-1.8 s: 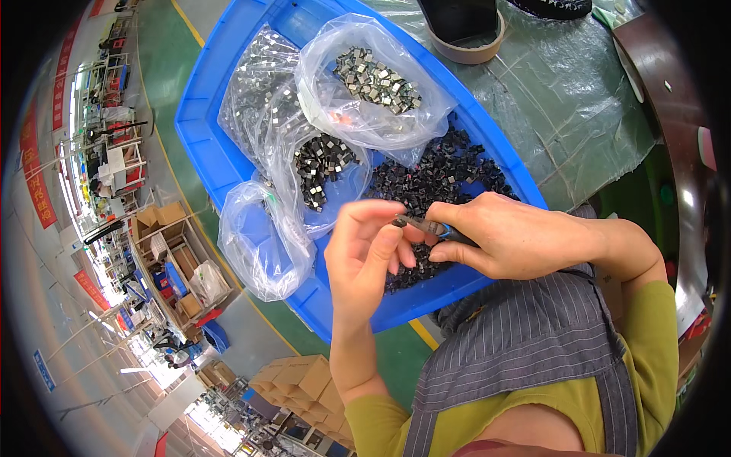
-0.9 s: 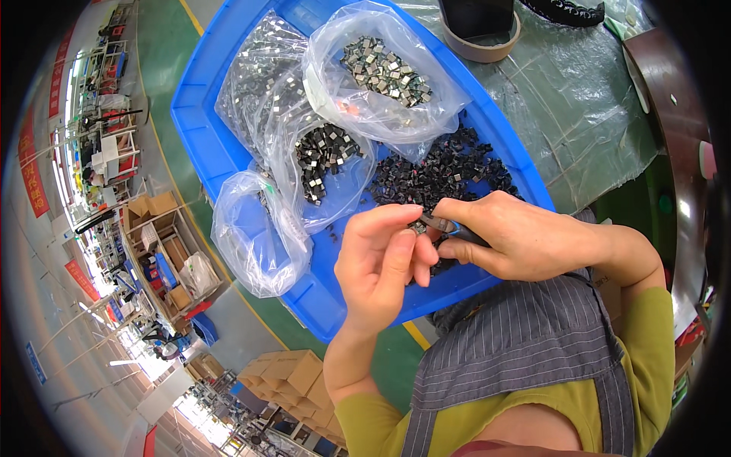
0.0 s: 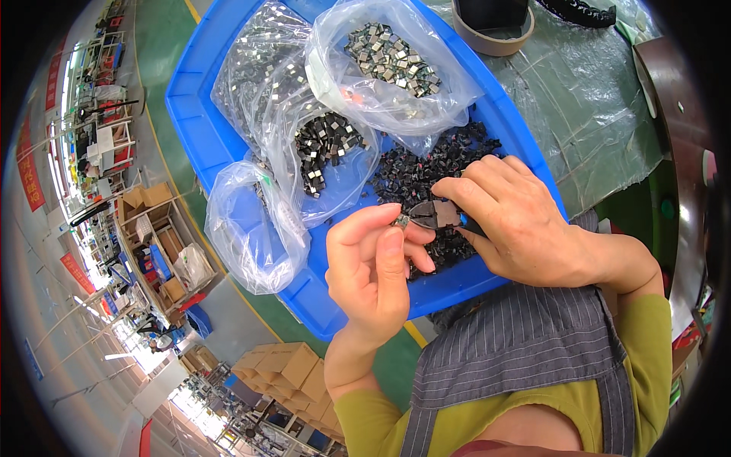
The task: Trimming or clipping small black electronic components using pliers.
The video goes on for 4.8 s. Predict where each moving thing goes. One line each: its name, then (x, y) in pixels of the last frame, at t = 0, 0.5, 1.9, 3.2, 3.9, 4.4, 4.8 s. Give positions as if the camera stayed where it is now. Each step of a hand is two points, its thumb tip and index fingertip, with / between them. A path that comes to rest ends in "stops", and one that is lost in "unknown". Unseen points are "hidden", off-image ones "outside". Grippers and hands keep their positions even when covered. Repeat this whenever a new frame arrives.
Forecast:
cutting pliers with dark handles: (449, 214) (450, 210) (456, 231) (481, 228) (479, 271) (480, 271) (486, 269)
small black electronic component: (401, 221) (404, 222) (413, 224) (412, 222) (429, 219) (426, 195) (430, 182)
left hand: (393, 234)/(383, 203) (392, 234)/(385, 204) (399, 227)/(392, 183) (419, 229)/(399, 226) (435, 228)/(416, 223) (428, 206)/(415, 196) (406, 194)/(399, 178)
right hand: (468, 223)/(453, 199) (465, 227)/(453, 199) (459, 264)/(455, 245) (469, 250)/(464, 221) (485, 268)/(473, 240) (486, 270)/(472, 241) (491, 270)/(477, 247)

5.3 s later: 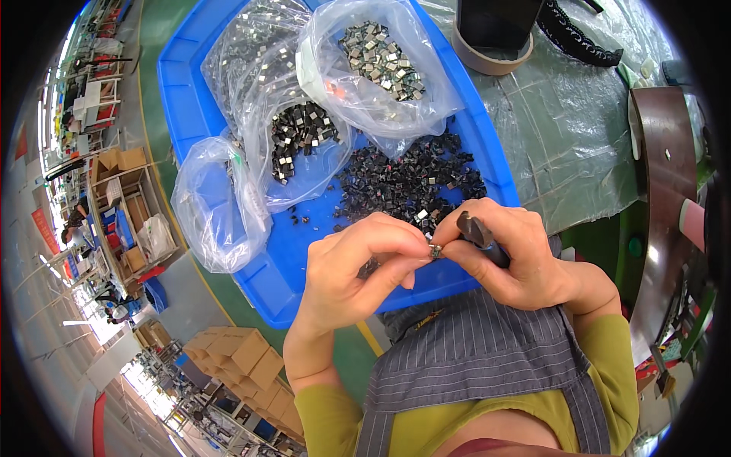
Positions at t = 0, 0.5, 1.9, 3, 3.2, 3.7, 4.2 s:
cutting pliers with dark handles: (481, 236) (481, 245) (435, 281) (479, 224) (472, 184) (427, 207) (436, 215)
small black electronic component: (435, 250) (436, 252) (380, 238) hidden hidden hidden hidden
small black electronic component: hidden hidden hidden hidden hidden (386, 211) (408, 213)
left hand: (418, 253)/(418, 243) (419, 255)/(420, 242) (373, 247)/(366, 240) (347, 164)/(343, 144) (374, 185)/(369, 179) (378, 224)/(369, 202) (398, 227)/(388, 207)
right hand: (445, 255)/(442, 230) (449, 256)/(444, 239) (437, 277)/(424, 251) (456, 225)/(446, 217) (451, 202)/(443, 187) (431, 226)/(411, 198) (425, 229)/(405, 197)

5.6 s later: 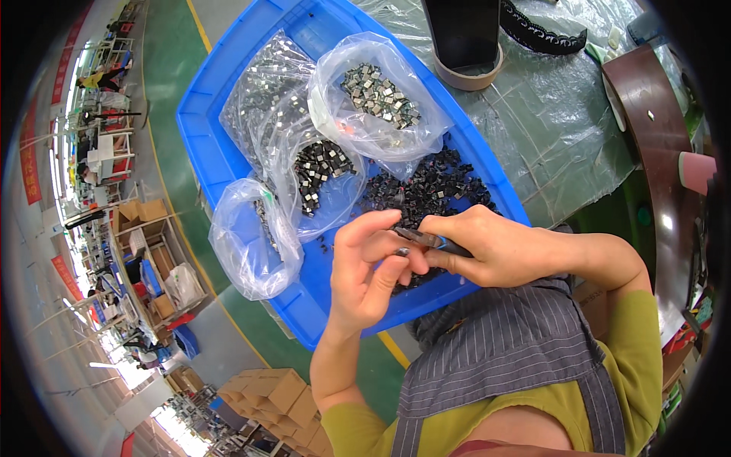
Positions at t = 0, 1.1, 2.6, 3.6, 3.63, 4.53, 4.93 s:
small black electronic component: (402, 251) (396, 243) (405, 241) (386, 238) (387, 238) (381, 248) (384, 241)
left hand: (403, 257)/(391, 211) (388, 242)/(376, 232) (385, 239)/(395, 204) (387, 248)/(377, 217) (390, 248)/(378, 216) (385, 252)/(378, 225) (383, 249)/(378, 222)
right hand: (432, 264)/(429, 250) (431, 274)/(428, 252) (430, 259)/(424, 239) (444, 228)/(424, 203) (444, 229)/(424, 202) (439, 246)/(436, 236) (441, 246)/(416, 215)

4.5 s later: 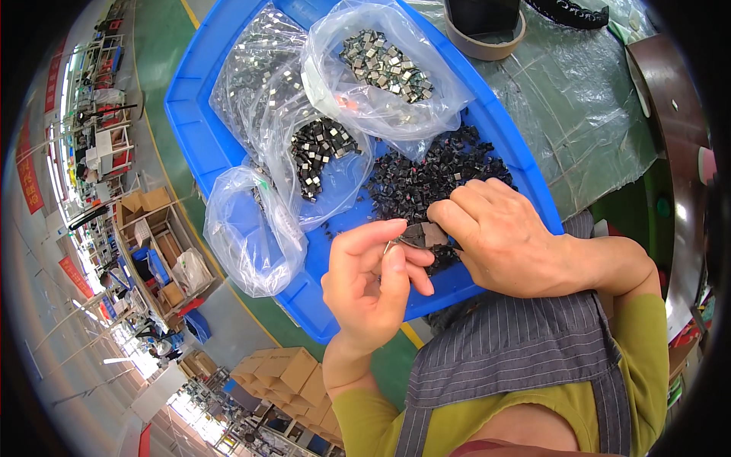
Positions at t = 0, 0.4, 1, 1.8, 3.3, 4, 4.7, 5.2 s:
small black electronic component: (392, 243) (395, 236) (398, 239) (399, 234) stops
right hand: (455, 236)/(452, 225) (457, 235)/(430, 202) (457, 228)/(454, 216) (456, 224)/(453, 212) (457, 224)/(448, 211) (457, 223)/(450, 210) (449, 241)/(444, 221) (442, 248)/(440, 222)

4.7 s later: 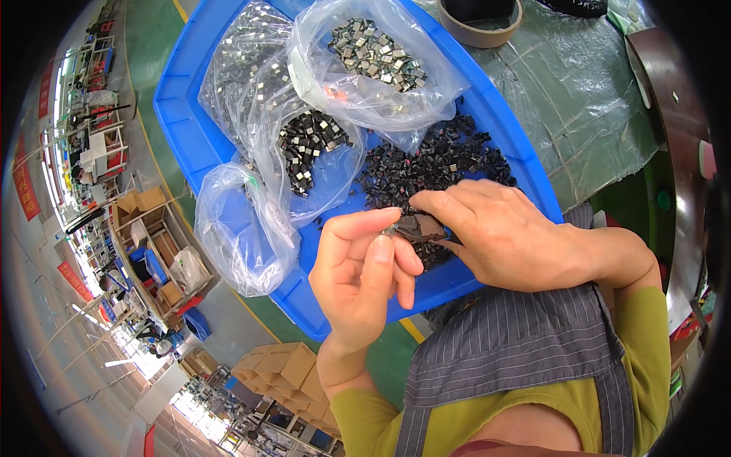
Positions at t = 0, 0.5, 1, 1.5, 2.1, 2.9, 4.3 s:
right hand: (446, 235)/(440, 215) (439, 243)/(435, 216) (458, 216)/(442, 193) (456, 215)/(436, 186) (456, 217)/(440, 194) (450, 231)/(446, 214) (454, 219)/(443, 197)

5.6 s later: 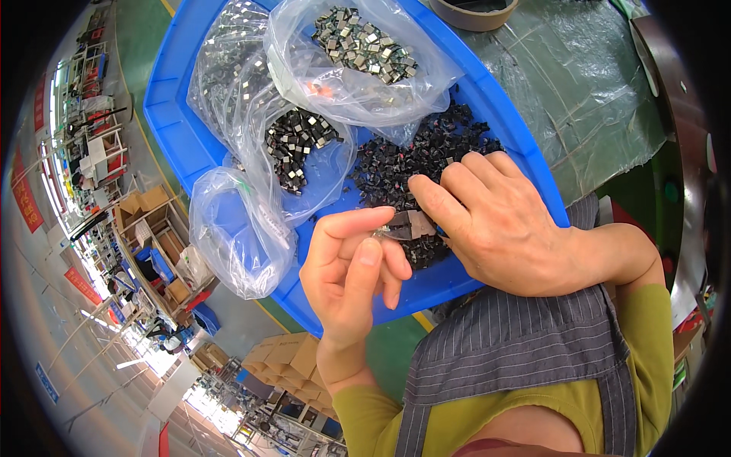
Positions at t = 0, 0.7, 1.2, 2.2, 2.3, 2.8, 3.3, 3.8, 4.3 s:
cutting pliers with dark handles: (424, 224) (433, 235) (441, 228) (443, 232) (444, 234) (444, 222) (433, 228) (430, 233) (427, 235)
small black electronic component: (378, 232) (388, 236) (386, 234) (404, 248) (401, 248) (384, 244) stops
left hand: (367, 241)/(377, 208) (374, 249)/(376, 213) (368, 237)/(376, 204) (380, 244)/(383, 223) (381, 245)/(385, 225) (370, 245)/(372, 225) (374, 245)/(373, 222) stops
right hand: (452, 217)/(437, 194) (439, 255)/(428, 231) (441, 252)/(423, 220) (443, 251)/(431, 225) (445, 263)/(432, 237) (462, 230)/(428, 200) (458, 219)/(435, 195) (456, 221)/(437, 200) (456, 222)/(443, 205)

